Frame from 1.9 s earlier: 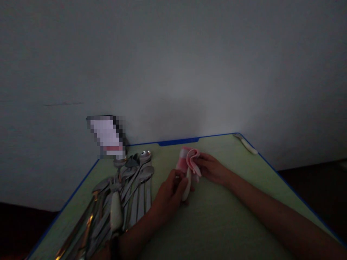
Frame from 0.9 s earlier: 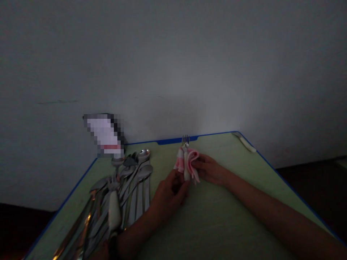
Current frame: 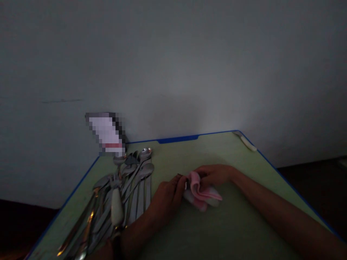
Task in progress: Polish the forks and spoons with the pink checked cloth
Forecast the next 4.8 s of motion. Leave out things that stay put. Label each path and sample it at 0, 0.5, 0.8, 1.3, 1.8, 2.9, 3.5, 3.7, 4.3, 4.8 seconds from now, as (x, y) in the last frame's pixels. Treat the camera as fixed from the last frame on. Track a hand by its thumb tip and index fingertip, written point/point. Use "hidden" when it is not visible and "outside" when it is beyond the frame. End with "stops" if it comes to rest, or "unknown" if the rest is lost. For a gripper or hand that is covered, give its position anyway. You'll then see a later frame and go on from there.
white-handled fork: (189, 186) (183, 155) (178, 138) (178, 137) (186, 138) (187, 150) (181, 148) stops
pink checked cloth: (200, 191) (197, 165) (187, 143) (193, 147) (198, 148) (200, 158) (193, 154) (197, 153) (192, 161) (201, 152)
left hand: (184, 178)/(190, 186) (178, 146)/(178, 152) (166, 124)/(166, 130) (173, 127)/(171, 123) (183, 133)/(181, 143) (184, 139)/(180, 157) (171, 135)/(169, 152) (171, 134)/(170, 150) (180, 145)/(175, 163) (165, 136)/(162, 156)
right hand: (200, 191)/(195, 189) (195, 154)/(190, 162) (190, 128)/(182, 139) (185, 138)/(189, 147) (193, 128)/(192, 139) (191, 172)/(186, 165) (185, 165)/(184, 160) (192, 162)/(190, 158) (183, 159)/(181, 165) (195, 154)/(193, 158)

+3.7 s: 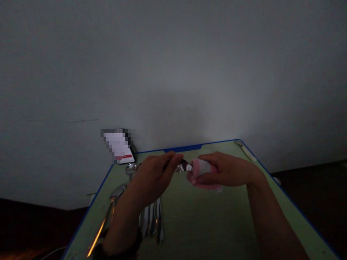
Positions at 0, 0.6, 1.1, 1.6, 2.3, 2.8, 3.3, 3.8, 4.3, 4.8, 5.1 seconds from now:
white-handled fork: (190, 168) (190, 168) (190, 168) (191, 165) (190, 167) (188, 165) (189, 168) (190, 160) (195, 163) (197, 169) (199, 173)
pink checked cloth: (202, 174) (198, 180) (205, 172) (208, 168) (201, 171) (201, 170) (201, 167) (198, 162) (205, 163) (210, 168) (211, 171)
left hand: (180, 158)/(178, 169) (187, 166)/(183, 180) (175, 159)/(172, 174) (173, 167)/(175, 151) (181, 171)/(181, 156) (174, 167)/(173, 153) (180, 173)/(176, 158) (187, 169)/(185, 155) (184, 168)/(176, 150) (192, 167)/(189, 170) (193, 172)/(188, 180)
right hand: (198, 184)/(195, 176) (190, 180)/(189, 182) (200, 176)/(198, 176) (198, 172)/(196, 173) (194, 175)/(189, 174) (196, 179)/(193, 171) (194, 180)/(191, 171) (191, 170)/(195, 168) (204, 182)/(195, 166) (204, 181)/(201, 174) (207, 184)/(202, 174)

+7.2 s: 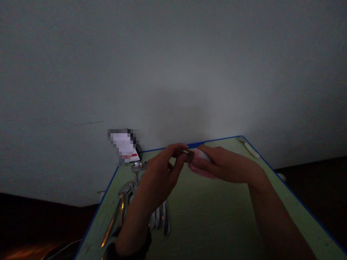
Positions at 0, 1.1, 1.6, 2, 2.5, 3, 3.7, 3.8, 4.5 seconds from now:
white-handled fork: (194, 157) (196, 164) (191, 165) (189, 163) (192, 166) (196, 166) (173, 148) (173, 147) (187, 149)
pink checked cloth: (201, 162) (205, 169) (212, 170) (206, 168) (202, 172) (203, 173) (200, 160) (200, 159) (204, 134)
left hand: (184, 158)/(186, 149) (185, 164)/(182, 174) (172, 161)/(173, 168) (171, 158)/(174, 164) (177, 162)/(178, 167) (186, 164)/(185, 172) (171, 144)/(178, 146) (181, 149)/(184, 147) (189, 155)/(196, 163)
right hand: (194, 165)/(198, 164) (197, 176)/(203, 173) (207, 180)/(205, 173) (199, 177)/(200, 174) (196, 179)/(203, 176) (196, 180)/(203, 176) (194, 163)/(197, 164) (193, 161)/(196, 162) (215, 120)/(200, 116)

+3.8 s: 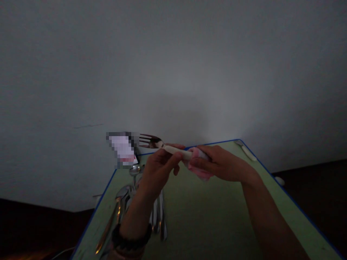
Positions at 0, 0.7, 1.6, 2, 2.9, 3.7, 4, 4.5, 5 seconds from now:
white-handled fork: (172, 150) (186, 151) (188, 160) (188, 161) (176, 160) (186, 176) (183, 174) (186, 172) (189, 172)
pink checked cloth: (199, 162) (203, 138) (193, 147) (196, 150) (206, 143) (202, 178) (203, 177) (202, 171) (204, 170)
left hand: (181, 152)/(183, 150) (188, 158)/(195, 165) (191, 167)/(192, 173) (190, 169)/(189, 175) (179, 165)/(178, 169) (190, 178)/(190, 176) (190, 176)/(187, 176) (192, 178)/(186, 168) (193, 178)/(187, 169)
right hand: (192, 164)/(195, 165) (213, 124)/(199, 120) (190, 145)/(186, 139) (194, 144)/(192, 150) (210, 141)/(205, 130) (197, 178)/(192, 177) (197, 177)/(199, 178) (196, 171)/(197, 174) (199, 170)/(197, 172)

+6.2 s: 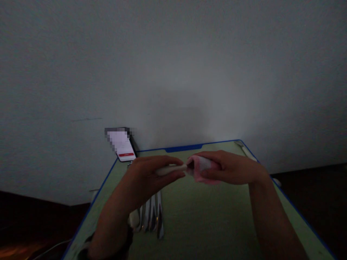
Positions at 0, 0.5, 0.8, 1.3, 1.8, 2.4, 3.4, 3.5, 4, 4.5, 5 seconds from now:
white-handled fork: (179, 168) (182, 170) (180, 161) (161, 147) (171, 147) (186, 157) (185, 154) (182, 161) (183, 164) (184, 168) (186, 170)
pink checked cloth: (202, 169) (199, 168) (198, 155) (208, 141) (198, 131) (191, 138) (190, 159) (189, 166) (186, 170) (196, 175) (196, 176)
left hand: (182, 174)/(183, 166) (187, 176)/(188, 169) (183, 167)/(184, 157) (158, 149)/(157, 145) (168, 154)/(167, 144) (185, 179)/(181, 187) (170, 158)/(165, 168) (172, 159)/(169, 171) (179, 165)/(176, 176) (175, 163)/(172, 175) (182, 166)/(175, 177)
right hand: (201, 175)/(188, 167) (194, 175)/(192, 170) (195, 157)/(189, 158) (211, 135)/(200, 135) (214, 123)/(200, 112) (196, 135)/(189, 136) (188, 160)/(185, 161) (189, 169)/(186, 170) (183, 172)/(186, 176) (194, 183)/(187, 173) (188, 177)/(195, 177)

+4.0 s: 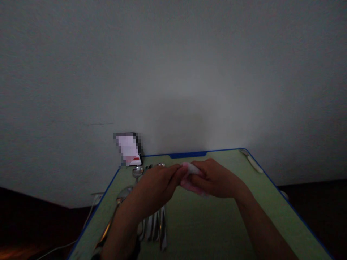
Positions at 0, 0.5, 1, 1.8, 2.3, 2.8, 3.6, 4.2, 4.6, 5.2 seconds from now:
white-handled fork: (191, 172) (192, 176) (194, 178) (200, 177) (193, 176) (177, 165) (229, 174) (249, 164) (249, 160) (250, 164)
pink checked cloth: (192, 178) (202, 184) (202, 184) (215, 183) (206, 182) (204, 190) (213, 186) (222, 186) (220, 187) (202, 185)
left hand: (186, 173)/(182, 183) (182, 170)/(179, 182) (188, 174)/(181, 184) (185, 171)/(183, 179) (186, 168)/(183, 173) (163, 160)/(163, 166) (206, 172)/(202, 160) (221, 193)/(221, 178) (219, 194)/(221, 180) (175, 181)/(173, 182)
right hand: (190, 179)/(193, 183) (201, 192)/(193, 180) (194, 185)/(201, 186) (209, 188)/(208, 185) (200, 184)/(200, 185) (200, 191)/(202, 190) (234, 176)/(223, 172) (249, 172)/(245, 163) (250, 166)/(246, 161) (201, 189)/(196, 179)

